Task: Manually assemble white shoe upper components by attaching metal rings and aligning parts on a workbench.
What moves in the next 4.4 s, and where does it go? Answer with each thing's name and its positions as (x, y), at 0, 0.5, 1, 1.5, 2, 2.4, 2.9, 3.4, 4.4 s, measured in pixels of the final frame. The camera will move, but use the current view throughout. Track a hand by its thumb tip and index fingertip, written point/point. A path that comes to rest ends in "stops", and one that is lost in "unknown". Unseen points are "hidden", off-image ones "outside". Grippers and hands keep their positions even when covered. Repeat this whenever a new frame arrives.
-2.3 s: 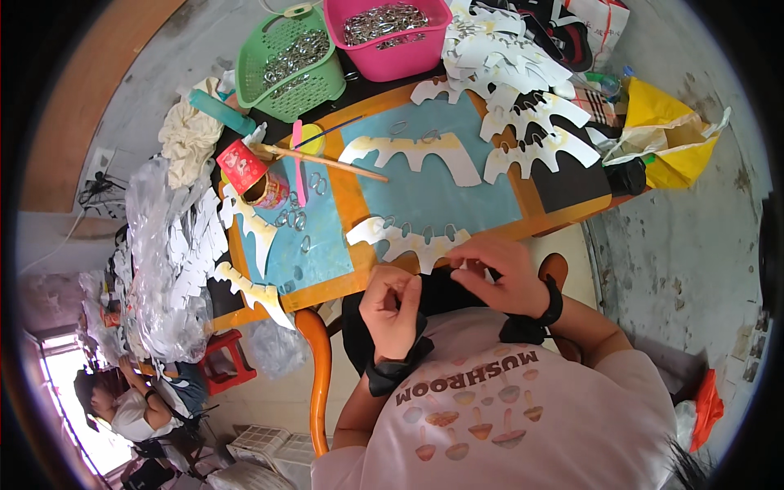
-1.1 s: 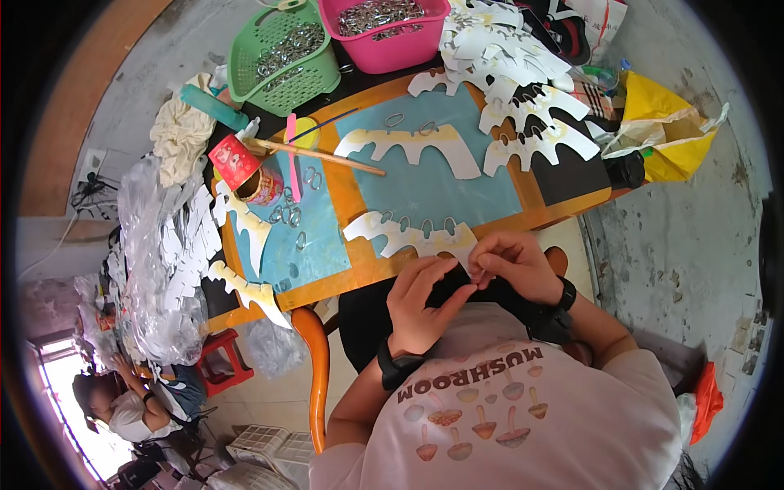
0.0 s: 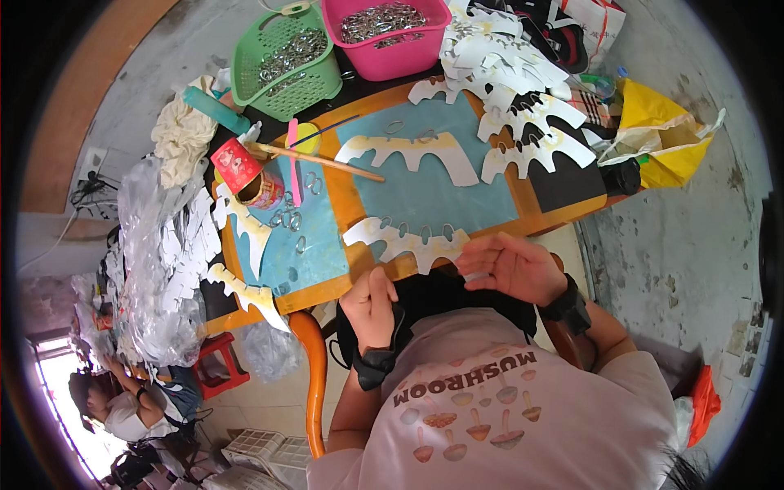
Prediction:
white shoe upper piece with metal rings: (412, 244) (412, 244) (413, 244) (417, 246) (421, 247) (413, 239) (407, 245) (410, 255) (462, 204)
left hand: (376, 271)/(389, 285) (364, 245)/(332, 234) (380, 235)/(347, 210) (389, 242)/(368, 213) (391, 245)/(373, 215) (379, 235)/(355, 214) (396, 239)/(405, 241) (384, 244)/(394, 241) (411, 276)/(414, 233)
right hand: (502, 238)/(465, 246) (424, 198)/(418, 197) (402, 216)/(400, 210) (404, 226)/(408, 225) (404, 231)/(407, 225) (413, 235)/(394, 221) (410, 243)/(388, 203) (409, 237)/(411, 245) (487, 201)/(463, 184)

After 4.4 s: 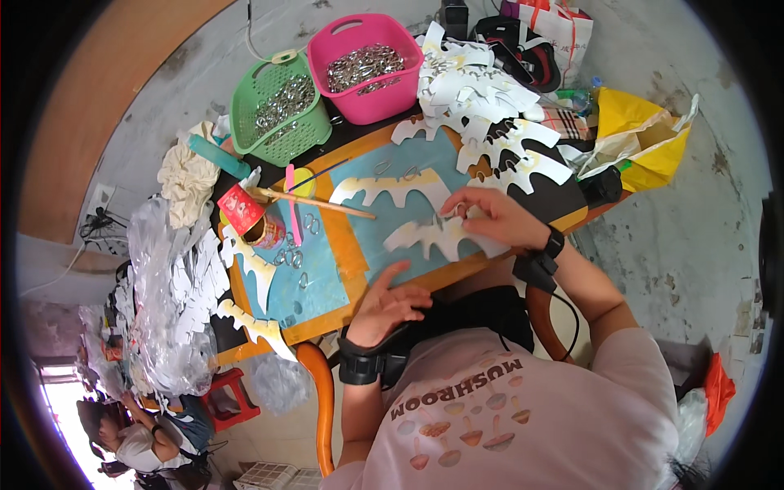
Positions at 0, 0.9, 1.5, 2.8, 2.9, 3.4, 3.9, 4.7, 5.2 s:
white shoe upper piece with metal rings: (443, 234) (518, 187) (534, 180) stops
white shoe upper piece with yellow glued edge: (396, 186) (396, 186) (396, 186) (396, 186) (396, 186) (396, 186) (396, 186) (401, 206) (413, 253)
oval metal ring: (410, 173) (410, 173) (410, 173) (410, 173) (410, 173) (410, 173) (410, 173) (431, 224) (444, 261)
left hand: (405, 304)/(406, 264) (397, 275)/(394, 239) (390, 288)/(411, 247) (368, 310)/(406, 257) (364, 305)/(405, 256) (425, 314)/(431, 274) (413, 241)/(418, 229) (418, 223)/(409, 220) (422, 289)/(418, 278)
right hand: (468, 228)/(445, 215) (555, 167)/(545, 160) (438, 262)/(433, 249) (411, 287)/(415, 255) (413, 291)/(417, 254) (453, 209)/(459, 237) (454, 159)/(450, 170) (423, 199)/(419, 190) (453, 255)/(446, 251)

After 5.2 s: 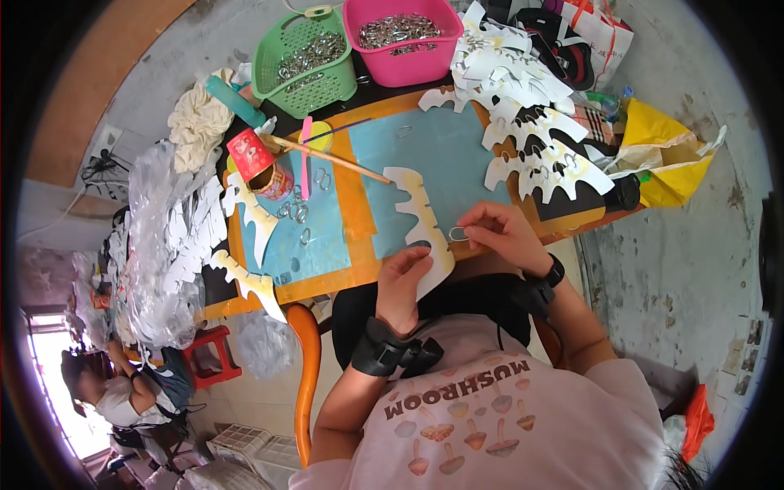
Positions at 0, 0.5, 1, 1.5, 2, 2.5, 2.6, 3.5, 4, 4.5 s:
white shoe upper piece with yellow glued edge: (424, 223) (435, 222) (434, 227) (433, 225) (421, 225) (416, 227) (418, 227) (416, 243) stops
oval metal ring: (458, 234) (459, 248) (457, 250) (451, 251) (442, 247) (444, 242) (444, 243) (440, 224) (444, 227) (450, 233)
left hand: (428, 262)/(426, 251) (436, 260)/(434, 250) (430, 268)/(429, 252) (435, 260)/(430, 252) (435, 253)/(426, 252) (433, 253)/(423, 255) (433, 254)/(423, 259) (439, 230)/(437, 200) (433, 238)/(438, 216) (443, 243)/(448, 226)
right hand: (467, 230)/(459, 225) (464, 246)/(456, 243) (464, 249)/(456, 247) (462, 253)/(453, 244) (455, 248)/(456, 237) (455, 248)/(454, 239) (452, 249)/(453, 242) (454, 234)/(451, 228) (468, 251)/(455, 237) (468, 247)/(462, 233)

